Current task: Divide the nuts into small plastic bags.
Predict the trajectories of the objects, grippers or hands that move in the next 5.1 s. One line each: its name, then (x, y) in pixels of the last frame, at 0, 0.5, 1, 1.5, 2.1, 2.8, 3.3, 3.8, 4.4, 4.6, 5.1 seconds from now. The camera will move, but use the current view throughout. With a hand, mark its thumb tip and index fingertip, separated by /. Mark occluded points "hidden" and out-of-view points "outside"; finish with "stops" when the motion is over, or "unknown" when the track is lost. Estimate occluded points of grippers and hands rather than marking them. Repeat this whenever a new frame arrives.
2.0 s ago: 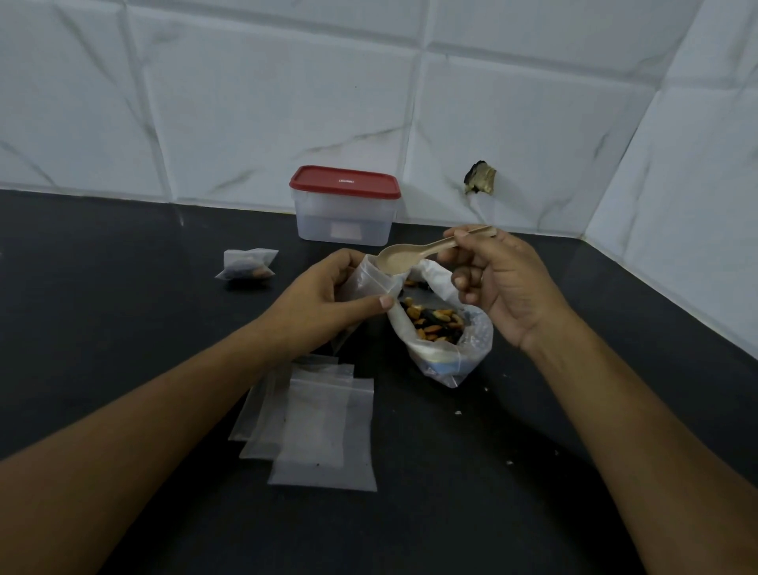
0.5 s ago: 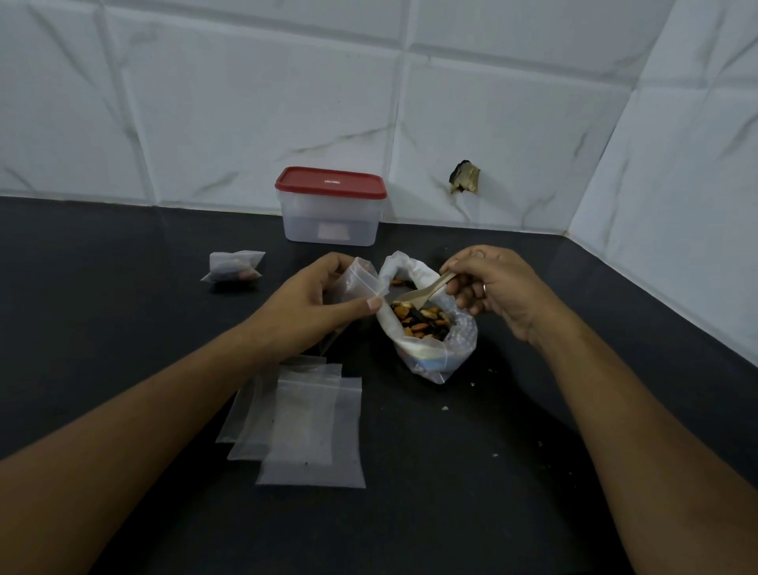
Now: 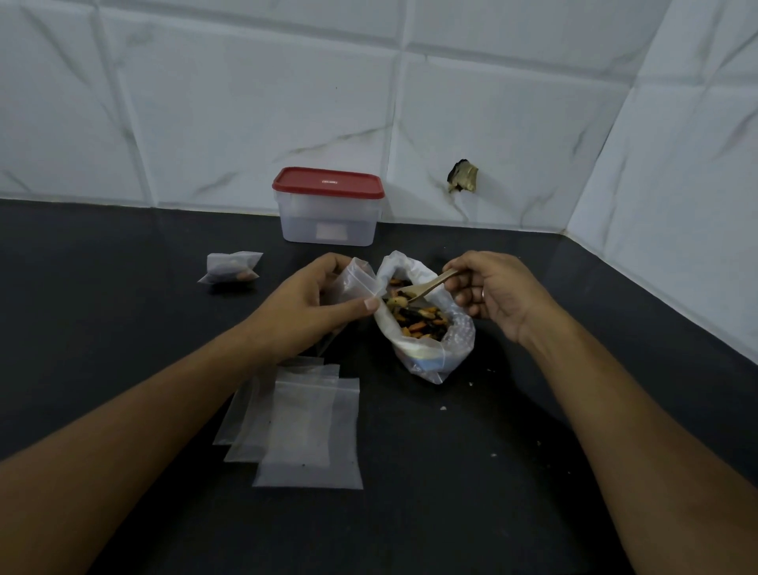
wooden spoon: (434, 283) (433, 283) (441, 275) (435, 287) (435, 285) (430, 281) (441, 259) (396, 274) (388, 265) (400, 243) (444, 262)
left hand: (374, 303)/(368, 268) (375, 304)/(368, 268) (375, 304)/(369, 268) (375, 303)/(369, 268) (374, 304)/(367, 268) (374, 303)/(368, 268) (372, 298)/(365, 262) (374, 301)/(369, 266) (367, 299)/(361, 268) (368, 295)/(360, 265) (366, 293)/(358, 257)
right hand: (454, 265)/(442, 271) (453, 264)/(441, 271) (463, 256)/(454, 261) (453, 269)/(443, 274) (453, 270)/(440, 278) (449, 266)/(437, 273) (466, 246)/(455, 252) (405, 268)/(395, 265) (405, 265)/(393, 258) (424, 239)/(413, 236) (463, 246)/(458, 252)

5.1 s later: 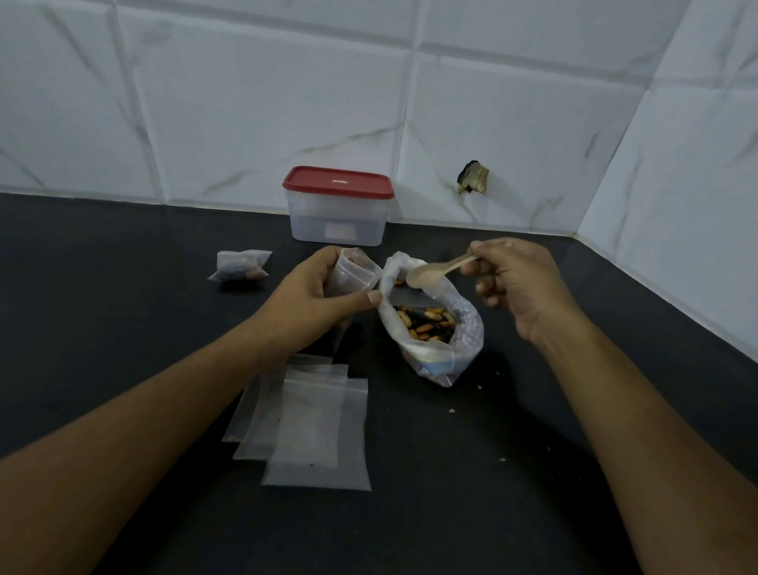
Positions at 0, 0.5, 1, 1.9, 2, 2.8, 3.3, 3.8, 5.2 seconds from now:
wooden spoon: (454, 263) (449, 285) stops
left hand: (376, 293)/(368, 257) (374, 290)/(363, 253) (333, 249)/(356, 259) (349, 257)/(353, 253) (350, 259)/(353, 253) (348, 267)/(352, 261) (341, 258)/(338, 263) (353, 269)/(354, 270) (360, 270)/(363, 268)
right hand: (473, 247)/(468, 254) (467, 243)/(477, 248) (361, 278)/(375, 275) (387, 266)/(387, 265) (387, 267)/(387, 265) (390, 271)/(390, 271) (387, 270)/(389, 263) (383, 272)/(383, 268) (386, 271)/(386, 271)

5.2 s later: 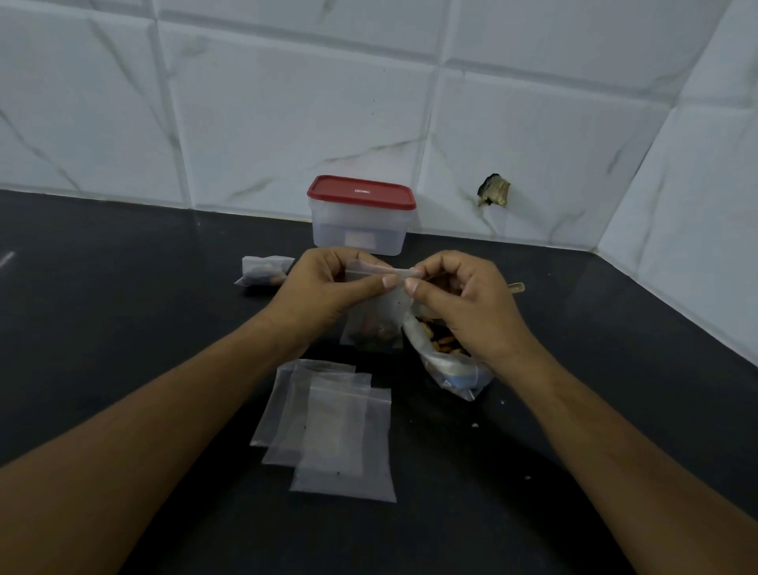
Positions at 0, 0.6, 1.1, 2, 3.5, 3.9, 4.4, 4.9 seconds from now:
small clear zip bag: (378, 306) (381, 308) (380, 297) (338, 271) (291, 272) (281, 268) stops
small clear zip bag: (346, 441) (346, 441) (346, 441) (346, 441) (351, 413) (373, 324) (387, 309) (393, 296)
left hand: (386, 280)/(388, 279) (389, 281)/(391, 281) (373, 270)/(366, 269) (317, 246)/(310, 228) (298, 238)/(284, 220) (365, 259)/(365, 264) (387, 282)/(386, 289) (402, 284)/(389, 294)
right hand: (411, 282)/(411, 282) (407, 286)/(403, 284) (415, 278)/(417, 281) (393, 291)/(397, 283) (355, 361)/(356, 356) (401, 291)/(400, 286) (406, 286)/(412, 265) (399, 294)/(405, 262)

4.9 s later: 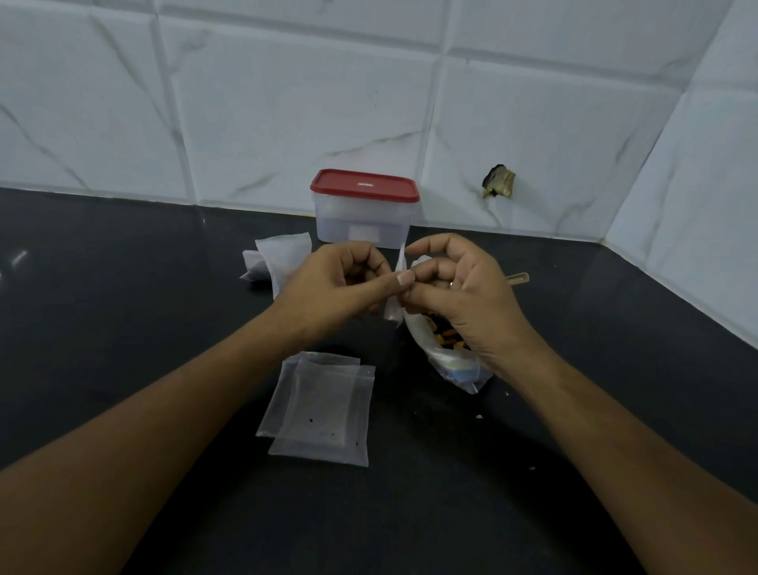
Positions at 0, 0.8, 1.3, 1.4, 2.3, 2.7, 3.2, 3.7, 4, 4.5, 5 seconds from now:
wooden spoon: (481, 286) (481, 286) (481, 286) (481, 286) (481, 286) (481, 286) (481, 286) (472, 282) (476, 268) (491, 280) (488, 284)
small clear zip bag: (397, 288) (385, 293) (386, 282) (387, 282) (384, 292) (380, 288) (383, 289) (384, 298) (385, 298) (389, 305) (388, 305)
left hand: (405, 276)/(392, 286) (396, 277)/(391, 292) (408, 287)/(393, 247) (416, 310)/(397, 234) (416, 323)/(408, 258) (412, 308)/(402, 268) (412, 308)/(398, 264) (416, 319)/(403, 272) (418, 320)/(407, 271) (420, 326)/(412, 280) (420, 327)/(413, 283)
right hand: (402, 287)/(408, 255) (421, 284)/(401, 280) (429, 280)/(410, 265) (425, 280)/(407, 264) (409, 291)/(398, 277) (413, 275)/(404, 270) (486, 248)/(492, 239) (475, 260)/(477, 263) (481, 249)/(468, 257) (492, 250)/(483, 267) (501, 256)/(486, 268)

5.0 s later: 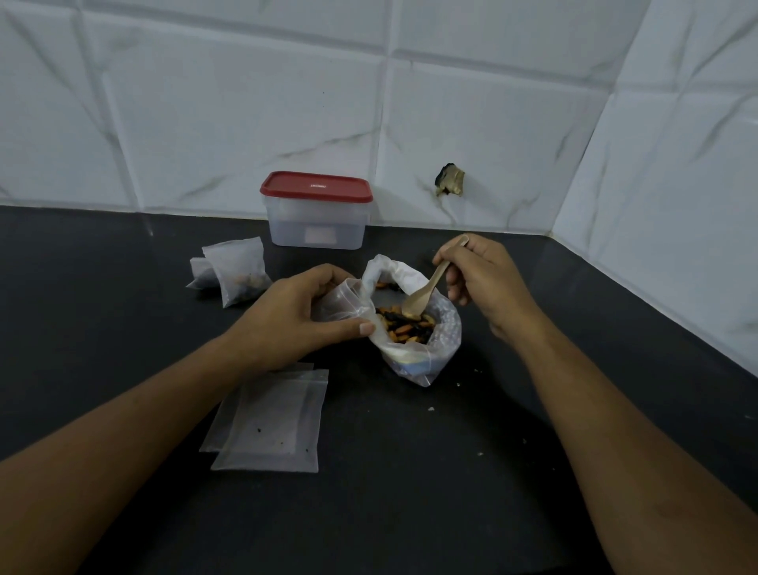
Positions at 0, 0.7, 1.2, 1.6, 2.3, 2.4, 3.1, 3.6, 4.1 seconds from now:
wooden spoon: (434, 280) (417, 283) (416, 289) (415, 292) (415, 265) (407, 265) (390, 259) (434, 263) (433, 276)
right hand: (449, 252)/(435, 264) (434, 258)/(420, 267) (434, 264)/(420, 275) (433, 267)/(420, 279) (445, 243)/(431, 251) (438, 239)/(423, 249) (412, 242)/(400, 244) (450, 228)/(439, 245) (438, 243)/(431, 262)

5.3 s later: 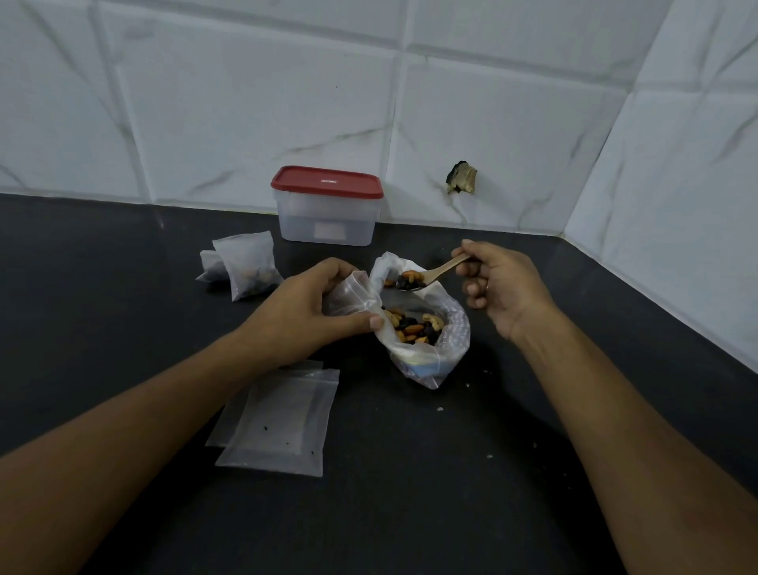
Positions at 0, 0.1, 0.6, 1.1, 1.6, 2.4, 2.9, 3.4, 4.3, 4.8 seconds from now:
wooden spoon: (439, 270) (436, 268) (400, 266) (383, 272) (413, 253) (437, 265) (444, 274) (443, 283) (432, 292) (431, 292)
right hand: (463, 245)/(450, 257) (459, 242)/(447, 253) (414, 245)/(406, 256) (395, 269)/(386, 265) (436, 238)/(426, 241) (448, 240)/(439, 250) (458, 252)/(445, 259) (453, 257)/(444, 269) (450, 266)/(439, 276) (449, 264)/(439, 274)

